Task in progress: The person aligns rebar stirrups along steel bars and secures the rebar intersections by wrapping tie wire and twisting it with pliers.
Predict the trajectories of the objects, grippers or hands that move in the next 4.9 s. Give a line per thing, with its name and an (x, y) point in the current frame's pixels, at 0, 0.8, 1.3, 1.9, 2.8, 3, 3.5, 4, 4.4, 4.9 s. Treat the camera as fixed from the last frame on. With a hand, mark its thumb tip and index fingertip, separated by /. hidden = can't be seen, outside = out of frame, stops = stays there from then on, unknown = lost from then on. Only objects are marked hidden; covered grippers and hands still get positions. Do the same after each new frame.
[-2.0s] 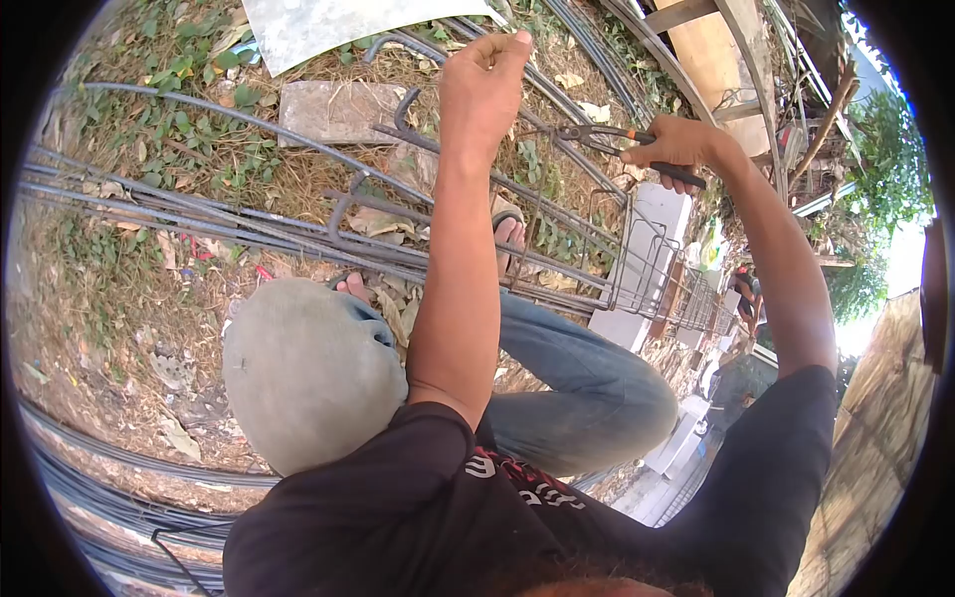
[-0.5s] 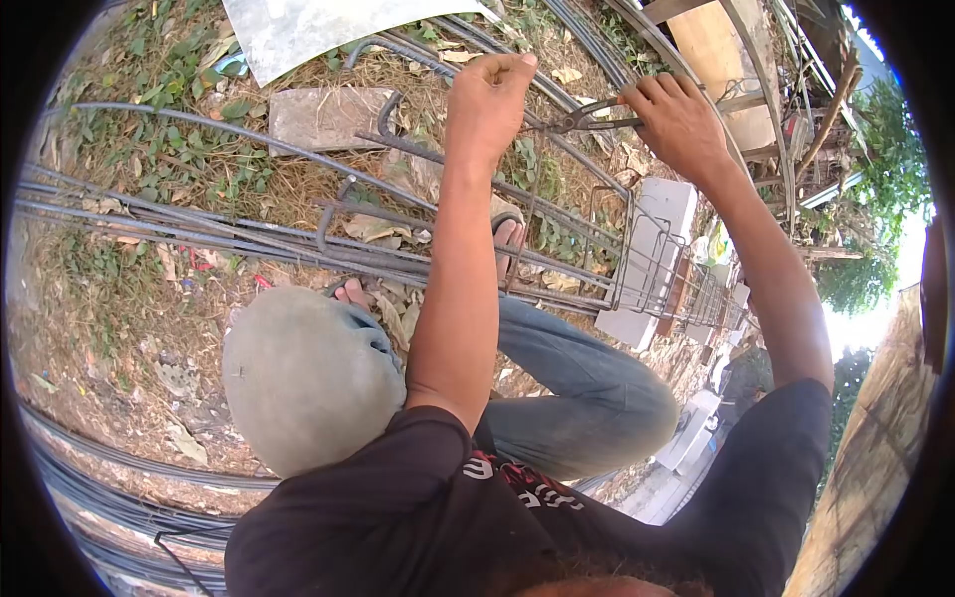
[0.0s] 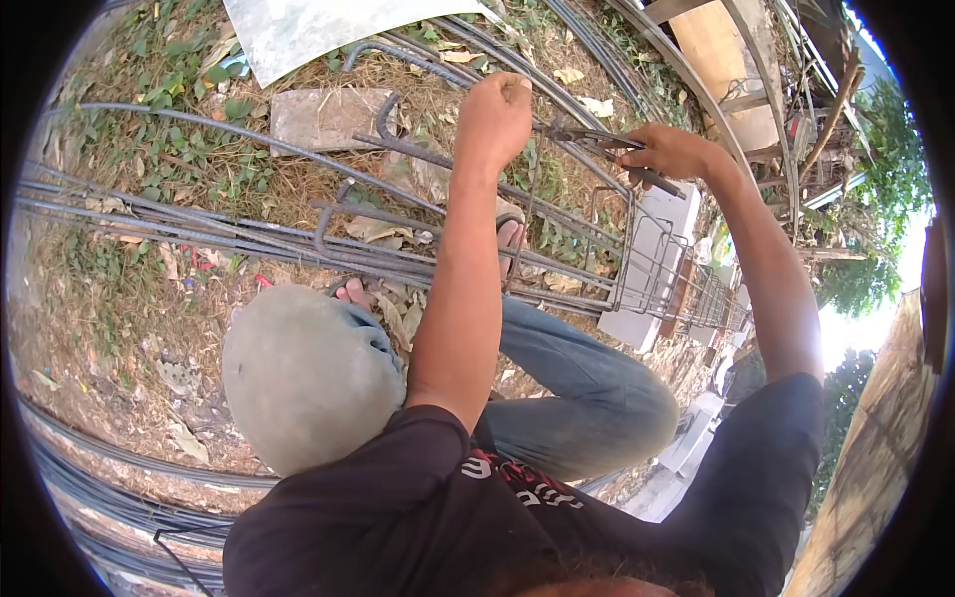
black and orange pliers: (612, 149) (616, 89) (721, 193) (675, 407) (541, 313) stops
thin tie wire: hidden hidden hidden hidden hidden hidden (798, 407) (761, 403) (762, 414) (762, 425)
left hand: (524, 82)/(519, 86) (522, 76)/(518, 83) (697, 159)/(658, 137) (735, 297)/(724, 248) (497, 134)/(474, 123) (529, 79)/(512, 63) (824, 457)/(832, 384) (767, 432)/(749, 403) (777, 453)/(766, 412) (762, 466)/(727, 458)
right hand: (621, 161)/(611, 155) (630, 99)/(648, 102) (724, 194)/(712, 198) (666, 417)/(660, 403) (532, 347)/(547, 335) (556, 351)/(565, 341) (775, 402)/(786, 374) (763, 399)/(757, 384) (760, 402)/(759, 393) (752, 411)/(752, 400)

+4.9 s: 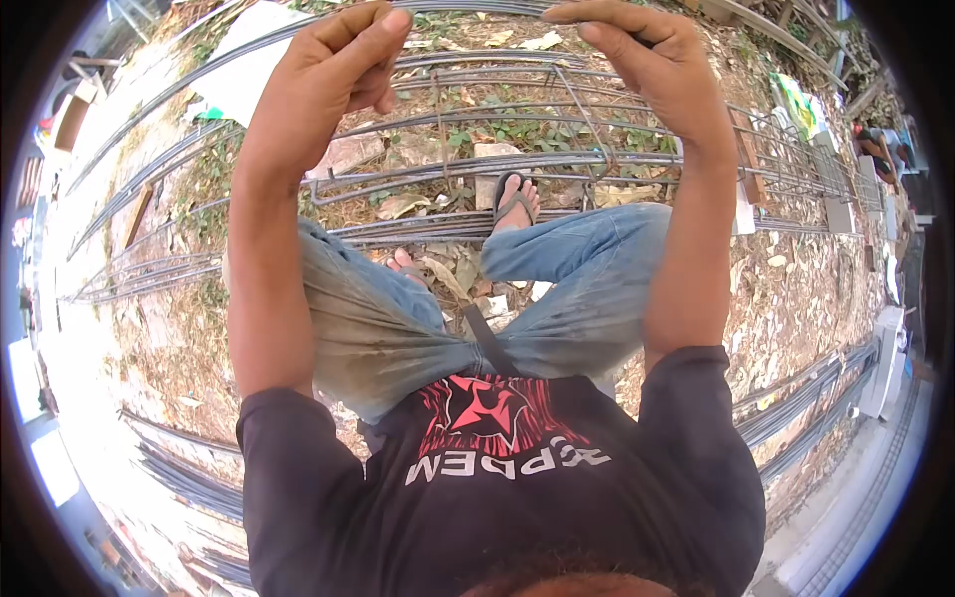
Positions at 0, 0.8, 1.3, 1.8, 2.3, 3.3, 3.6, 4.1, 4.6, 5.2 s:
thin tie wire: (477, 12) (619, 273) (638, 127) (625, 153) (562, 165) (534, 170) (537, 168) (539, 162) (549, 147) (600, 166)
left hand: (385, 22)/(384, 64) (606, 184)/(559, 200) (519, 39)/(525, 55) (600, 133)/(585, 143) (547, 130)/(538, 138) (538, 163)/(526, 161) (537, 163)/(529, 161) (540, 155)/(525, 156) (551, 104)/(544, 124) (596, 132)/(584, 153)
right hand: (578, 32)/(552, 26) (658, 319)/(633, 306) (664, 130)/(647, 138) (631, 156)/(633, 163) (575, 164)/(577, 169) (534, 173)/(540, 177) (534, 173)/(542, 180) (545, 171)/(554, 175) (568, 185)/(556, 180) (619, 179)/(601, 181)

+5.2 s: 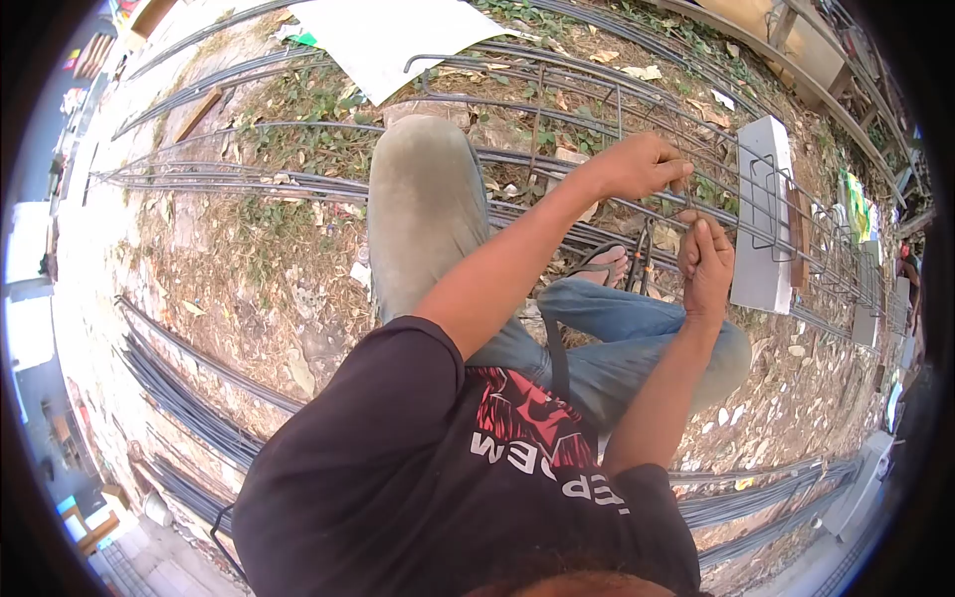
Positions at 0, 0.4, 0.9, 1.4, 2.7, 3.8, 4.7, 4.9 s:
thin tie wire: (685, 201) (667, 206) (648, 183) (610, 200) (617, 193) (625, 190) (619, 196) (620, 198)
left hand: (692, 169)/(674, 185) (667, 195)/(639, 196) (651, 181)/(630, 178) (618, 164)/(596, 157) (621, 182)/(611, 178) (621, 181)/(612, 181) (613, 189)/(618, 182) (611, 204)/(620, 199)
right hand: (698, 220)/(681, 216) (682, 225)/(674, 220) (662, 212)/(653, 194) (614, 245)/(606, 232) (625, 205)/(626, 207) (634, 201)/(646, 199) (623, 198)/(612, 201) (629, 181)/(611, 198)

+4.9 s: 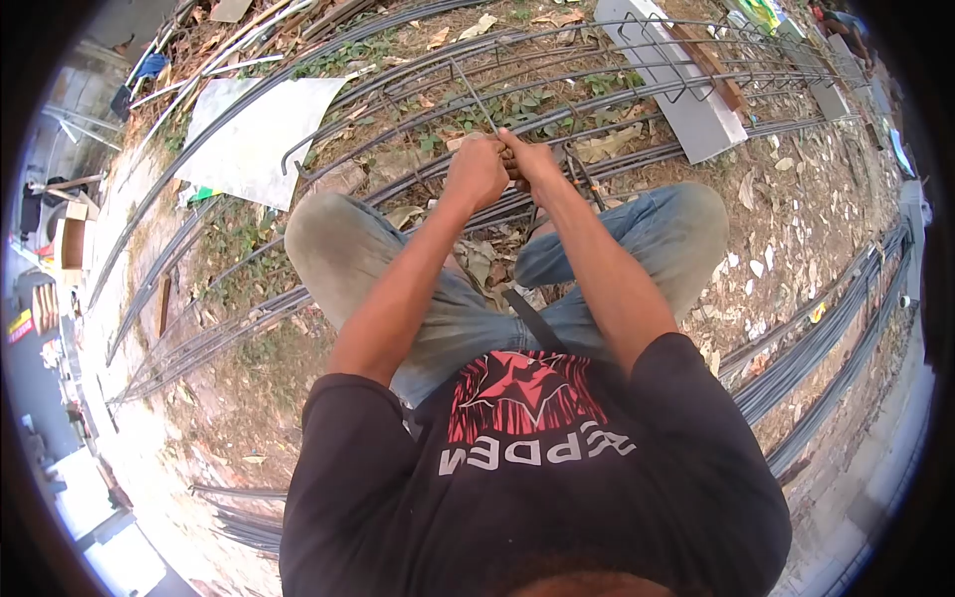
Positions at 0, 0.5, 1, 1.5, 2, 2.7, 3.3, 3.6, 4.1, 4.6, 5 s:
black and orange pliers: (579, 178) (579, 178) (579, 178) (579, 178) (579, 178) (579, 178) (751, 139) (581, 127) (540, 167) (534, 165) (529, 172)
left hand: (496, 162)/(505, 152) (480, 125)/(481, 127) (499, 133)/(495, 149) (501, 138)/(495, 148) (503, 134)/(499, 151) (502, 129)/(498, 151) (504, 130)/(499, 153) (506, 130)/(500, 151) (505, 130)/(503, 148) stops
right hand: (501, 131)/(500, 156) (500, 145)/(506, 165) (500, 145)/(509, 156) (502, 154)/(511, 161) (517, 160)/(521, 169) (581, 212)/(590, 204) (741, 156)/(747, 148) (614, 152)/(610, 146) (564, 188)/(560, 181) (551, 183)/(557, 167) (540, 192)/(555, 177)

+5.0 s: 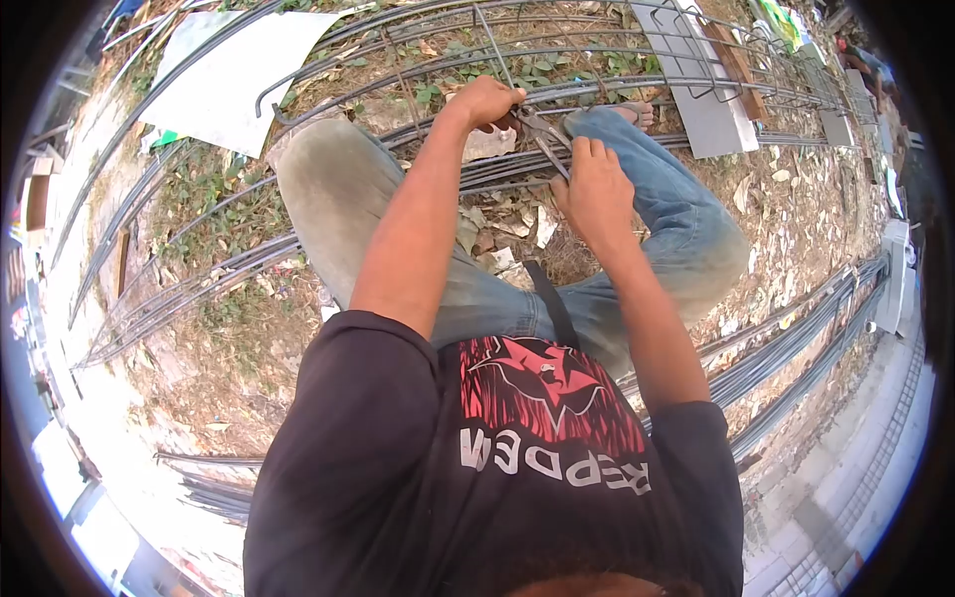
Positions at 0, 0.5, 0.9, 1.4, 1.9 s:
black and orange pliers: (560, 151) (555, 157) (547, 159) (576, 151) (561, 172)
left hand: (525, 94)/(515, 106) (523, 89)/(515, 119) (516, 81)/(508, 123) stops
right hand: (563, 172)/(582, 159) (551, 166)/(568, 177) (537, 170)/(556, 176) (582, 165)/(594, 153) (555, 197)/(572, 197)

